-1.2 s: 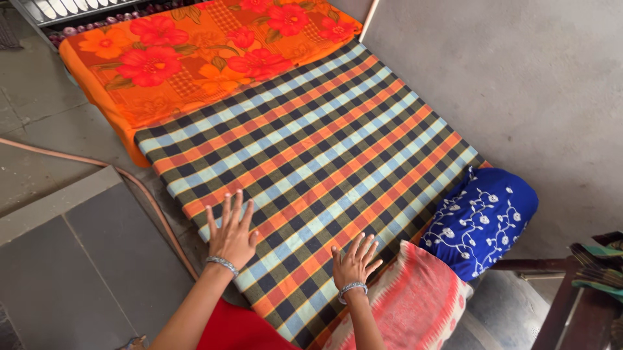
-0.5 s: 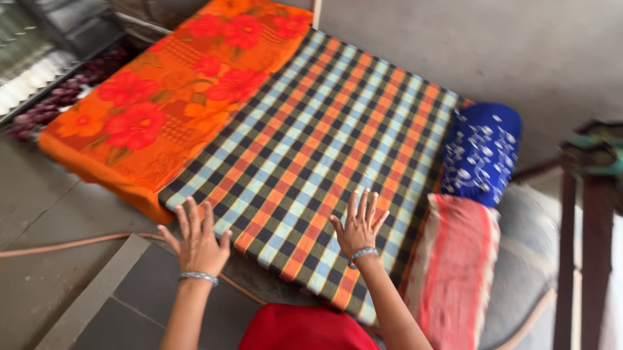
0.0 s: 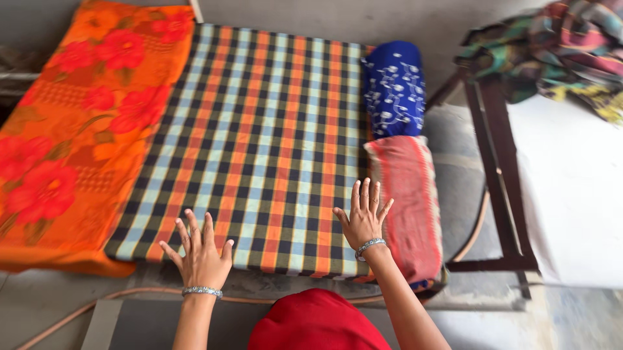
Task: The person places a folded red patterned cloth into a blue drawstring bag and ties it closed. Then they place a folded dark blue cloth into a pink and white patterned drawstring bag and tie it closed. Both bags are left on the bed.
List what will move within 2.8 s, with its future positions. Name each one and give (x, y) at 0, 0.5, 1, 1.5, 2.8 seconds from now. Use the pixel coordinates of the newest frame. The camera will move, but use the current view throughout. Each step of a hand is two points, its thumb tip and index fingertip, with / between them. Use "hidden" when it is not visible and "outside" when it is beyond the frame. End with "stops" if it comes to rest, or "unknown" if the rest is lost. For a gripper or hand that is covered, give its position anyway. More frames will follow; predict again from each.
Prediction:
left hand: (230, 241)/(206, 213) (305, 229)/(291, 196) (324, 254)/(309, 224) (297, 289)/(270, 265) (88, 331)/(30, 319)
right hand: (334, 207)/(360, 181) (417, 224)/(445, 205) (431, 234)/(453, 212) (390, 232)/(405, 204) (179, 279)/(181, 232)

